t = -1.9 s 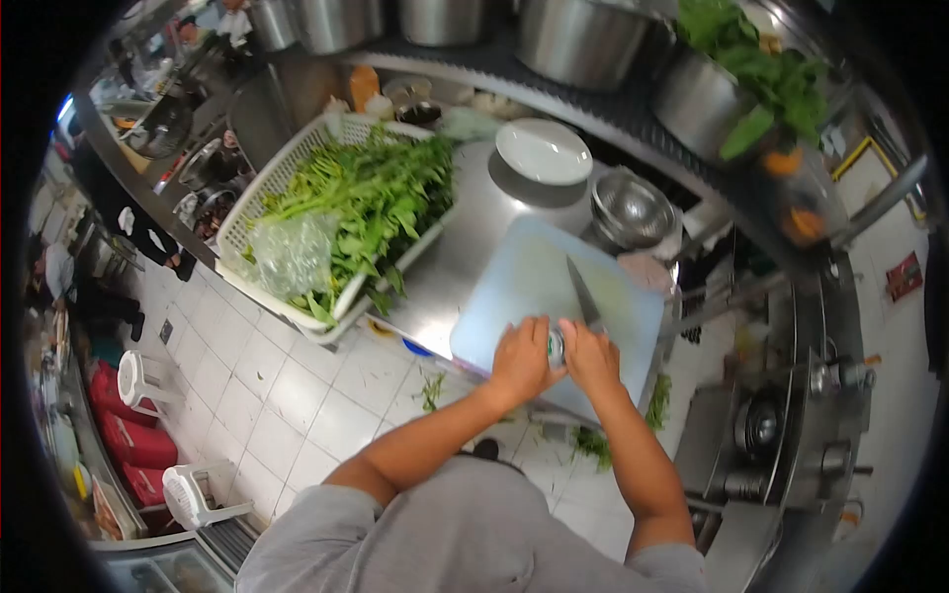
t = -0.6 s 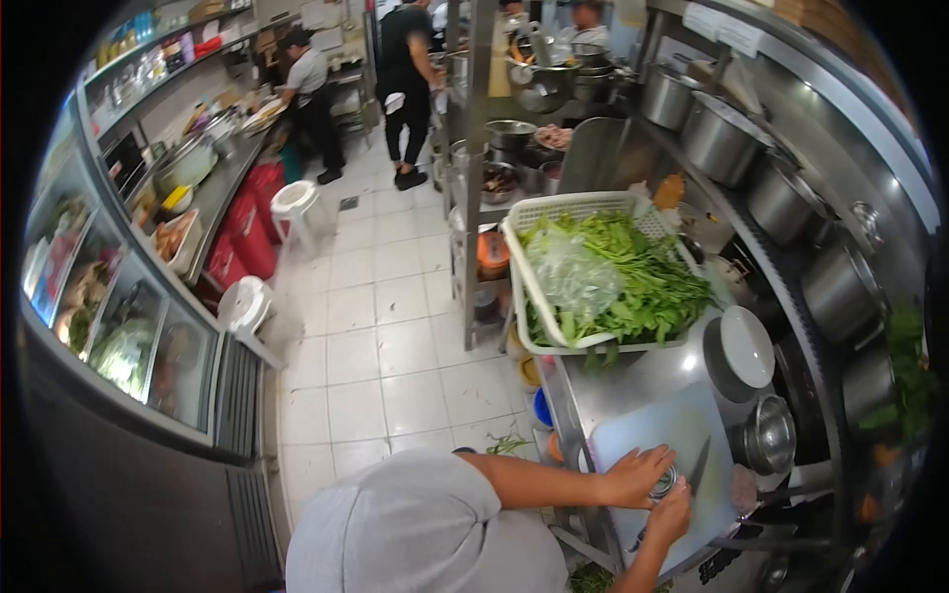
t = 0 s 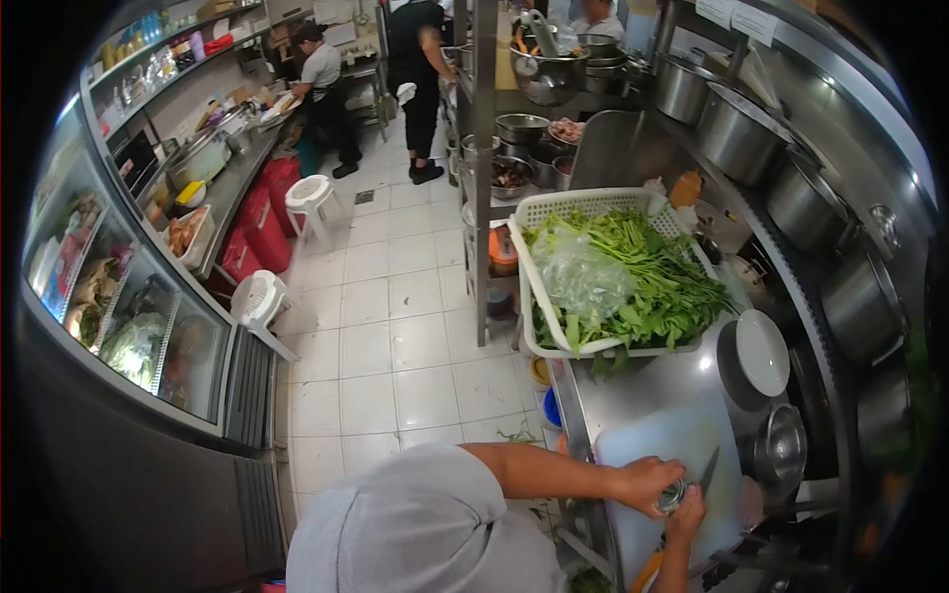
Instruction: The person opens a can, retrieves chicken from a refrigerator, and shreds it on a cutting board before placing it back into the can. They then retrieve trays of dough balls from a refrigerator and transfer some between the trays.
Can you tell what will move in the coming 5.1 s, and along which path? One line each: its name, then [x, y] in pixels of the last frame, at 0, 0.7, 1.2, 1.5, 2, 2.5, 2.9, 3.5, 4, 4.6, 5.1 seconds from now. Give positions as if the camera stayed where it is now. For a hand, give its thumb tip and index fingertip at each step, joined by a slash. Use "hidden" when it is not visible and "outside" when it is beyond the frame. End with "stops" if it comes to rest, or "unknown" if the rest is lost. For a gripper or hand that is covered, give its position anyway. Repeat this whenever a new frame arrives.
green and yellow tin can: [670, 494] [680, 487] [668, 487] [667, 489] [677, 480] [666, 484] [667, 483] [670, 470] [661, 483] stops
metal can opener: hidden hidden [695, 481] [695, 477] [695, 482] [696, 487] [700, 479] [686, 501] [693, 480] [692, 470] [688, 471]
left hand: [657, 509]/[679, 471] [661, 504]/[692, 463] [669, 504]/[686, 463] [668, 503]/[691, 463] [671, 492]/[706, 449] [670, 502]/[690, 460] [671, 502]/[693, 461] [666, 491]/[701, 451] [666, 499]/[688, 458] [662, 500]/[690, 462] [659, 504]/[701, 456]

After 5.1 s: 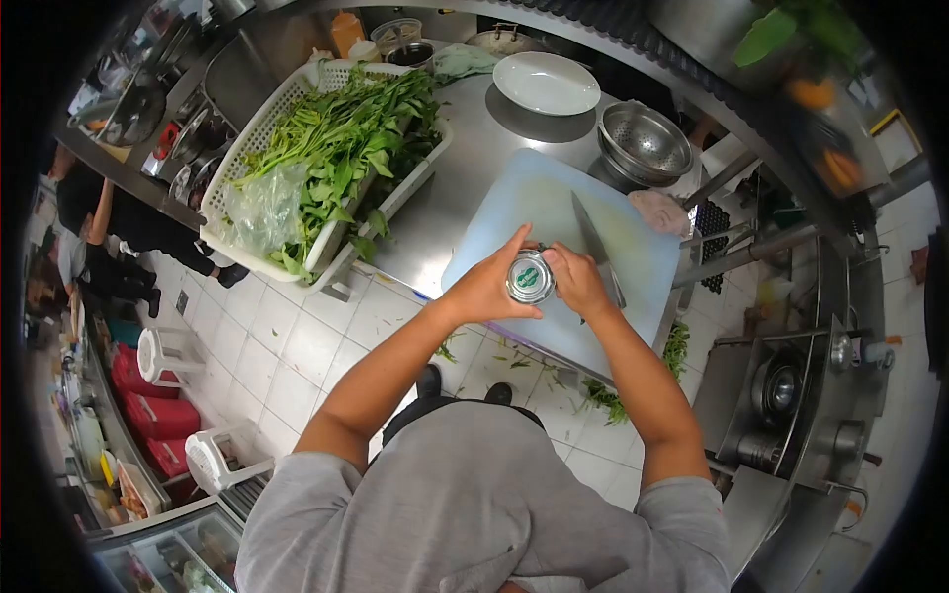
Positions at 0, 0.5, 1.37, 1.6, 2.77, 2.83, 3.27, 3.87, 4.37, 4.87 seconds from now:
green and yellow tin can: [529, 277] [529, 278] [530, 289] [543, 286] [534, 186] [534, 186] [534, 186] [534, 186] hidden hidden
metal can opener: [541, 249] [574, 282] [632, 345] [550, 354] [291, 75] [174, 50] [101, 76] hidden hidden hidden
left hand: [538, 308]/[532, 228] [536, 312]/[521, 247] [560, 255]/[547, 223] [556, 234]/[554, 240] [375, 341]/[402, 325] [344, 346]/[372, 331] [270, 324]/[296, 320] [320, 370]/[339, 370] outside outside
right hand: [548, 248]/[550, 261] [543, 241]/[545, 257] [624, 334]/[624, 330] [552, 333]/[551, 329] [278, 96]/[296, 49] [170, 80]/[186, 33] unknown

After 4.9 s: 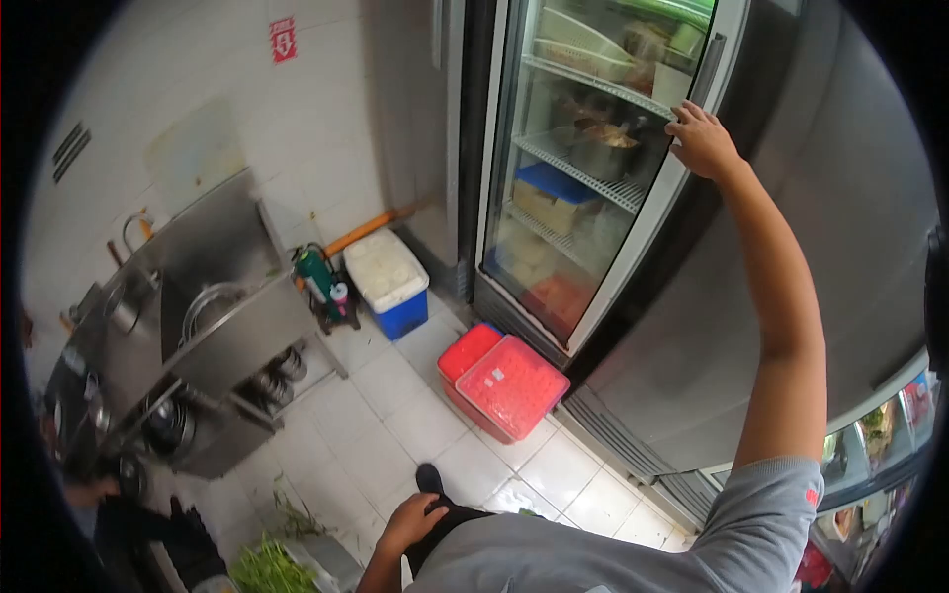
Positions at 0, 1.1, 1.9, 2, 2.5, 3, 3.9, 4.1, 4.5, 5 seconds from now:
glass refrigerator door: [590, 166] [440, 123] stops
small steel pot: hidden [651, 19] [687, 41] [682, 37] [627, 20] [675, 62] [642, 187] stops
steel bowl of cooked chicken: hidden [684, 65] [684, 65] [684, 65] [684, 65] [684, 65] [684, 65] [684, 65] [674, 54] [555, 153]
left hand: [446, 508]/[437, 494] [397, 293]/[401, 293] [325, 241]/[321, 245] [327, 240]/[322, 244] [332, 240]/[327, 244] [337, 242]/[332, 246] [354, 306]/[350, 310] [383, 338]/[381, 336] [487, 229]/[491, 236] [518, 127]/[548, 140]
right hand: [675, 143]/[672, 129] [657, 65]/[670, 69] [688, 29]/[708, 34] [683, 24]/[702, 30] [636, 8]/[648, 14] [673, 60]/[685, 65] [633, 177]/[646, 172] [646, 95]/[665, 89] [668, 51]/[685, 56] [551, 175]/[561, 164]

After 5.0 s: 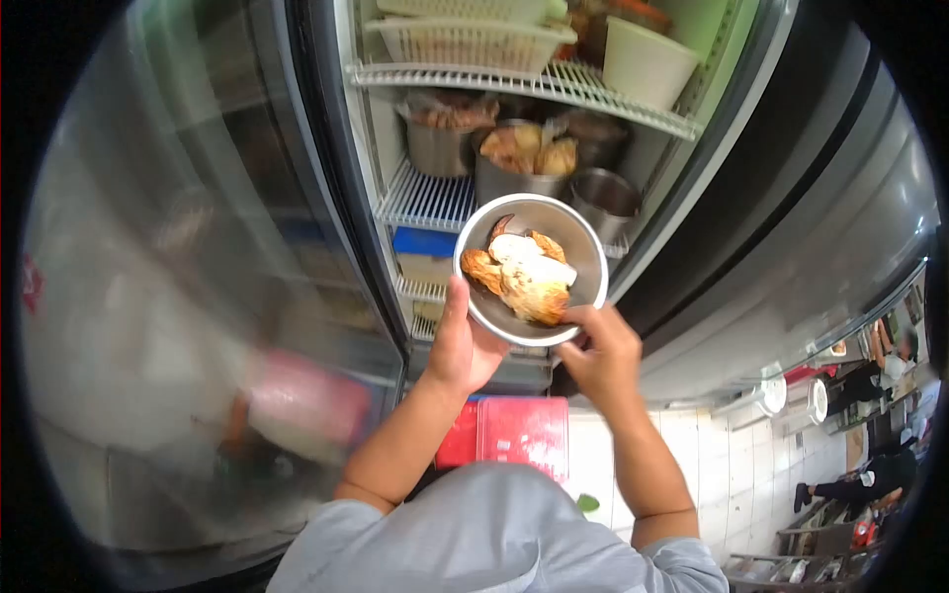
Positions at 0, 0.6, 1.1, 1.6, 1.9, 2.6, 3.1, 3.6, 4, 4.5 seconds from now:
steel bowl of cooked chicken: [529, 270] [519, 359] [522, 373] [526, 378] [525, 375] [525, 378] [520, 379] [513, 382] [512, 385] [519, 389]
left hand: [460, 275]/[506, 251] [482, 346]/[504, 336] [501, 368]/[511, 361] [509, 379]/[517, 366] [505, 378]/[513, 367] [512, 389]/[516, 365] [504, 387]/[511, 370] [500, 390]/[506, 373] [497, 394]/[505, 377] [507, 403]/[509, 378]
right hand: [559, 330]/[573, 306] [538, 372]/[540, 348] [534, 390]/[524, 361] [530, 395]/[528, 372] [527, 396]/[523, 373] [520, 389]/[522, 372] [517, 392]/[512, 376] [518, 401]/[516, 383] [532, 390]/[534, 381] [530, 382]/[534, 369]

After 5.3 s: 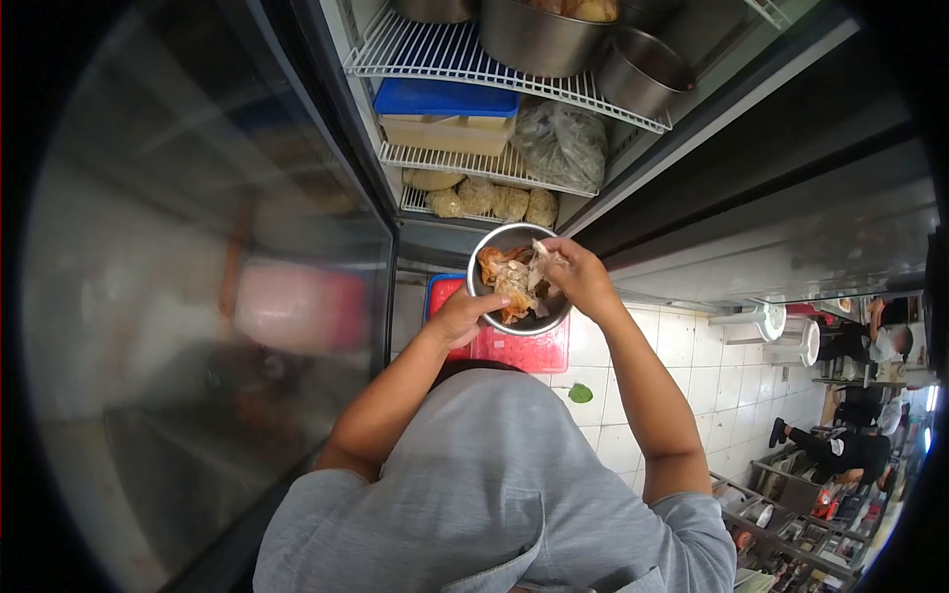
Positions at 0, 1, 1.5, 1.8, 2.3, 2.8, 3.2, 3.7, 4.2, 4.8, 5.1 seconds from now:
steel bowl of cooked chicken: [522, 279] outside outside hidden hidden hidden hidden hidden hidden hidden hidden
piece of chicken meat: [546, 256] [682, 313] [683, 418] [637, 534] outside outside outside outside stops
left hand: [507, 296]/[512, 269] outside [624, 173]/[614, 157] [581, 386]/[579, 392] [554, 470]/[547, 465] [600, 490]/[601, 476] outside outside stops
right hand: [540, 263]/[540, 256] [692, 291]/[681, 285] [708, 399]/[685, 385] [659, 517]/[652, 511] outside outside outside outside outside outside outside

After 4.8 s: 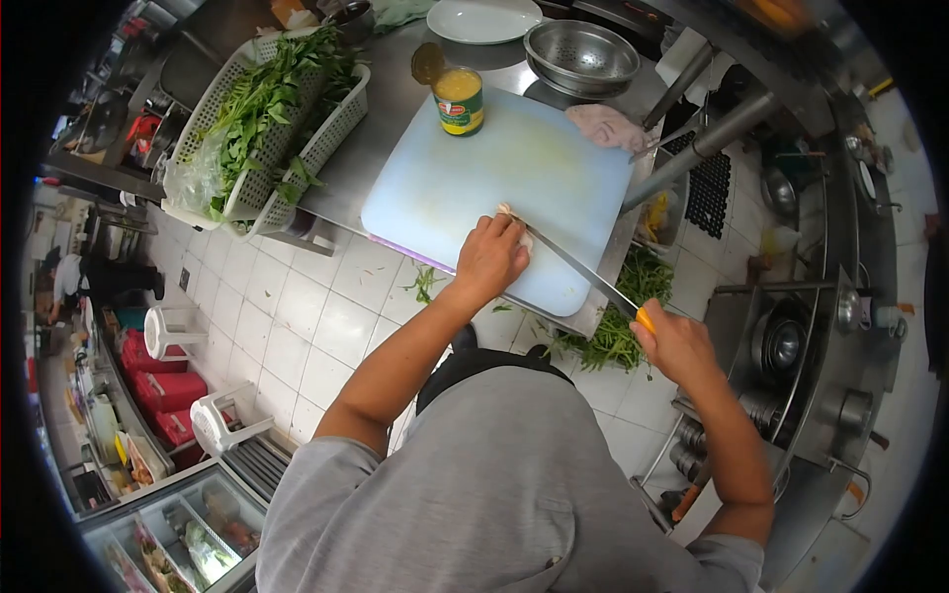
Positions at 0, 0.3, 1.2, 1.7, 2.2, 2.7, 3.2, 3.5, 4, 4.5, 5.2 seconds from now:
orange-handled knife: [596, 282] [568, 257] [573, 286] [602, 277] [598, 288] [562, 259] [550, 264] [547, 265] [540, 242] [531, 259] [518, 250]
piece of chicken meat: [517, 228] [520, 237] [512, 230] [514, 235] [517, 243] [525, 245] [525, 247] [528, 244] [526, 242] stops
left hand: [520, 245]/[521, 225] [518, 245]/[516, 223] [513, 255]/[514, 247] [450, 245]/[463, 233] [512, 250]/[525, 217] [516, 250]/[522, 230] [510, 248]/[519, 235] [509, 245]/[517, 235] [507, 247]/[517, 235] [497, 248]/[507, 236] [486, 254]/[493, 240]
right hand: [634, 324]/[651, 311] [601, 299]/[622, 288] [604, 327]/[623, 316] [624, 329]/[643, 327] [608, 338]/[622, 345] [560, 304]/[584, 303] [539, 313]/[563, 313] [532, 314]/[558, 313] [530, 299]/[553, 299] [515, 310]/[537, 313] [503, 300]/[525, 303]

